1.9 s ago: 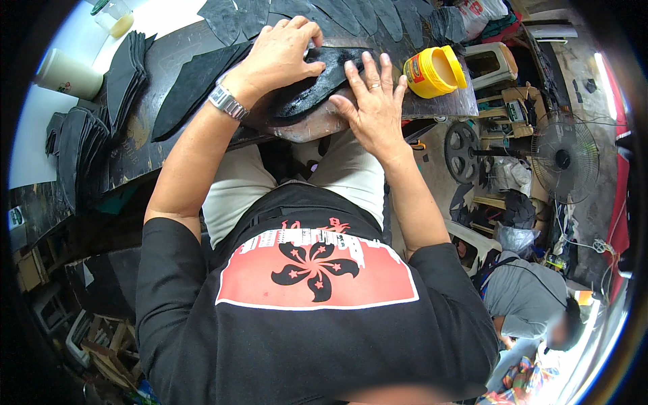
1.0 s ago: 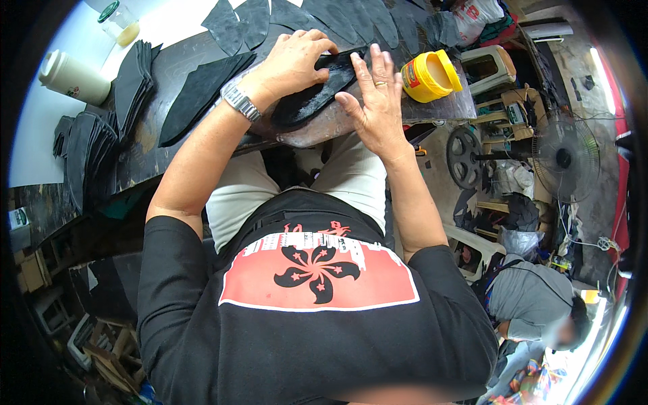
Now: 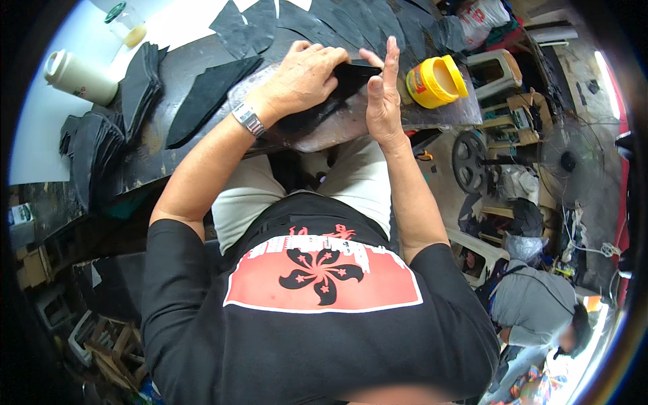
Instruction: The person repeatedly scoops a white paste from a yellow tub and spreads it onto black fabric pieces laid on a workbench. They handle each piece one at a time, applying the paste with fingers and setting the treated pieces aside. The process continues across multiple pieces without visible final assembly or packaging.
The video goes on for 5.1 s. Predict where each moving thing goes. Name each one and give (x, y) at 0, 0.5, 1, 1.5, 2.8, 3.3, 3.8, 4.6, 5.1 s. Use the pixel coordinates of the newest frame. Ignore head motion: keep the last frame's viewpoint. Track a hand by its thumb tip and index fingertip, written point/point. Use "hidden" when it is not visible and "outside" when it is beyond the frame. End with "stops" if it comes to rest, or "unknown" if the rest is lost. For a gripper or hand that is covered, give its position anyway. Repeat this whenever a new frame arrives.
black pointed fabric piece: (332, 86) (199, 41) (200, 45) (194, 43) stops
left hand: (332, 74)/(345, 60) (183, 25)/(189, 20) (187, 23)/(187, 15) (311, 125)/(315, 95) (310, 127)/(307, 101) (313, 121)/(308, 102) (312, 121)/(308, 101) (299, 124)/(300, 103) (301, 122)/(303, 100)
right hand: (375, 82)/(390, 41) (349, 93)/(366, 47) (356, 95)/(369, 48) (349, 87)/(376, 49) (373, 83)/(360, 42) (363, 85)/(357, 67) (338, 111)/(358, 80) (338, 111)/(337, 75) (349, 81)/(346, 63)

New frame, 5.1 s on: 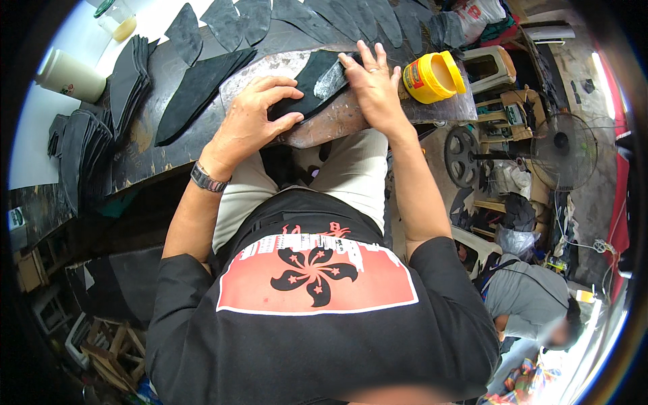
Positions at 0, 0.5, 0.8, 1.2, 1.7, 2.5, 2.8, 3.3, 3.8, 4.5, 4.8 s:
left hand: (295, 117)/(298, 94) (295, 118)/(298, 95) (296, 118)/(298, 94) (294, 119)/(283, 100) (296, 117)/(284, 98) (295, 61)/(314, 61) (297, 62)/(314, 63) (302, 64)/(314, 64) (307, 61)/(311, 61) (321, 66)/(321, 46) (322, 66)/(326, 48)
right hand: (346, 74)/(342, 56) (320, 82)/(350, 48) (304, 90)/(325, 49) (318, 96)/(314, 59) (304, 113)/(310, 68) (285, 148)/(280, 101) (284, 165)/(276, 128) (290, 156)/(318, 98) (299, 146)/(299, 99) (347, 81)/(367, 59) (336, 79)/(364, 51)

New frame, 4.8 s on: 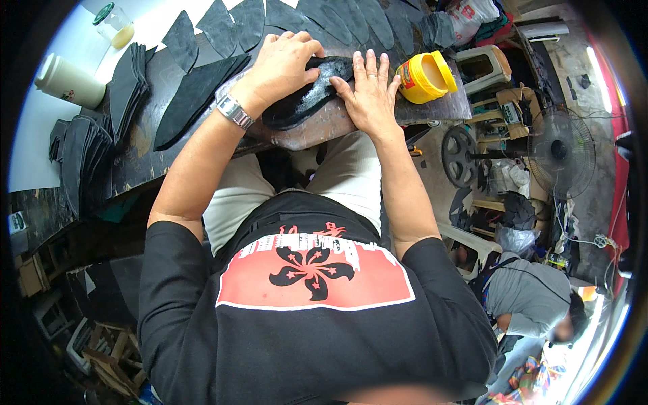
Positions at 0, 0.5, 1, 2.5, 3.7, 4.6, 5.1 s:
black pointed fabric piece: (314, 89) (313, 62) (330, 70) (403, 27) stops
left hand: (315, 70)/(318, 52) (303, 52)/(312, 27) (308, 67)/(305, 33) (287, 111)/(291, 90) (298, 122)/(293, 95) stops
right hand: (328, 82)/(356, 54) (357, 91)/(387, 60) (352, 70)/(368, 18) (412, 20)/(412, 4) (429, 82)/(441, 92) (327, 98)/(351, 67) (323, 116)/(322, 76)

